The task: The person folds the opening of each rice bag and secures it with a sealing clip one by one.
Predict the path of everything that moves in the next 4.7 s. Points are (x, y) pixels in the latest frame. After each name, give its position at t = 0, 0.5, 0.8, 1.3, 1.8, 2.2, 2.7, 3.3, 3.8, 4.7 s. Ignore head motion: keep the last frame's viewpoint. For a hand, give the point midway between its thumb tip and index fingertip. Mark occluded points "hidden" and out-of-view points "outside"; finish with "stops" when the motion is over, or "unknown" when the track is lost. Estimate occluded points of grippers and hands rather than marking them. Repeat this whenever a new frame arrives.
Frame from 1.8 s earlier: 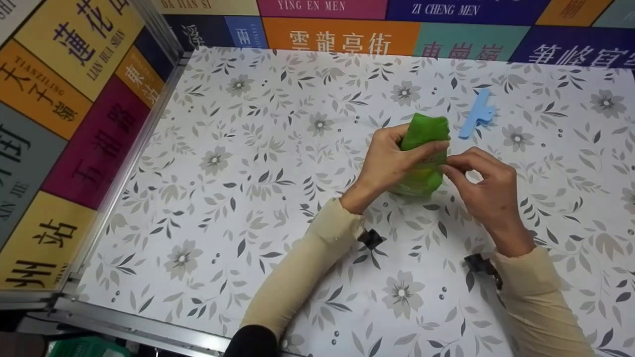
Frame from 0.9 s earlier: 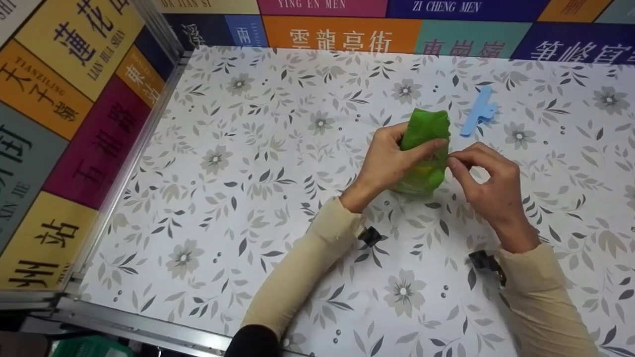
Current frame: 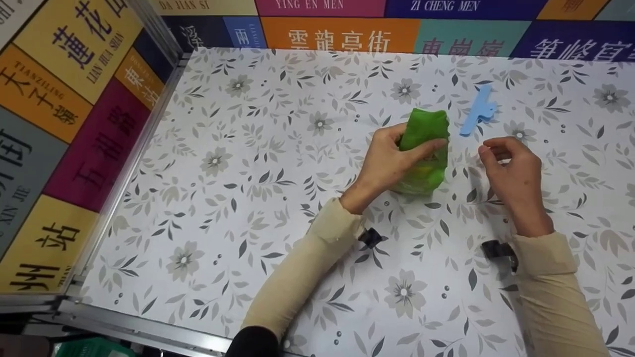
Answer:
light blue sealing clip: (478, 110) (478, 110) (478, 110) (478, 110) (478, 110) (478, 110) (478, 110) (479, 110) (480, 113) (486, 125)
right hand: (488, 141) (490, 138) (491, 132) (491, 127) (493, 121) (493, 117) (493, 113) (495, 110) (495, 114) (502, 113)

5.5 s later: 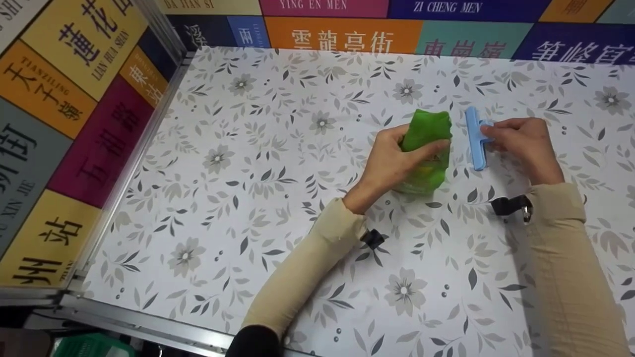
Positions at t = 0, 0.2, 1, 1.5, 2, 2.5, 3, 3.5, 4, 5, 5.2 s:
light blue sealing clip: (477, 137) (477, 132) (478, 128) (474, 136) (469, 147) (466, 159) (465, 166) (462, 169) (459, 171) (452, 169) (451, 168)
right hand: (489, 125) (491, 123) (495, 130) (493, 136) (492, 145) (493, 159) (492, 167) (489, 169) (485, 170) (478, 169) (475, 168)

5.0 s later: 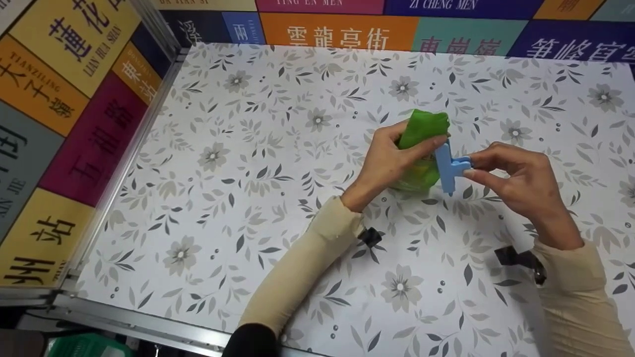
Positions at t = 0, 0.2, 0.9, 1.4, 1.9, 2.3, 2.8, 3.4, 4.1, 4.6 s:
light blue sealing clip: (447, 166) (446, 164) (447, 164) (445, 162) (446, 161) (446, 159) (446, 152) (446, 144) stops
left hand: (447, 133) (446, 133) (440, 130) (430, 137) stops
right hand: (473, 166) (471, 165) (464, 159) (461, 160) (460, 159) (460, 155) (461, 148) (462, 138) stops

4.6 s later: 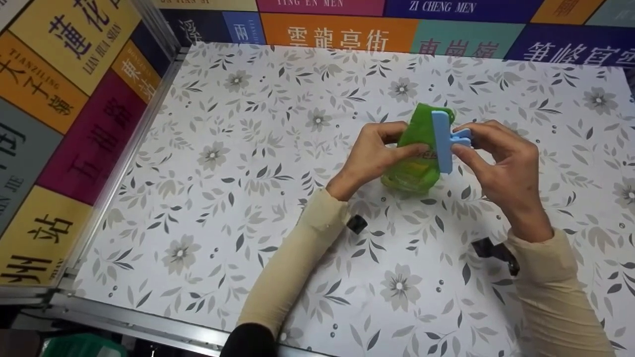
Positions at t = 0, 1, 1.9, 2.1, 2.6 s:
left hand: (430, 142) (430, 143) (432, 139) (430, 140) (406, 145)
right hand: (461, 134) (462, 131) (463, 139) (464, 143) (472, 146)

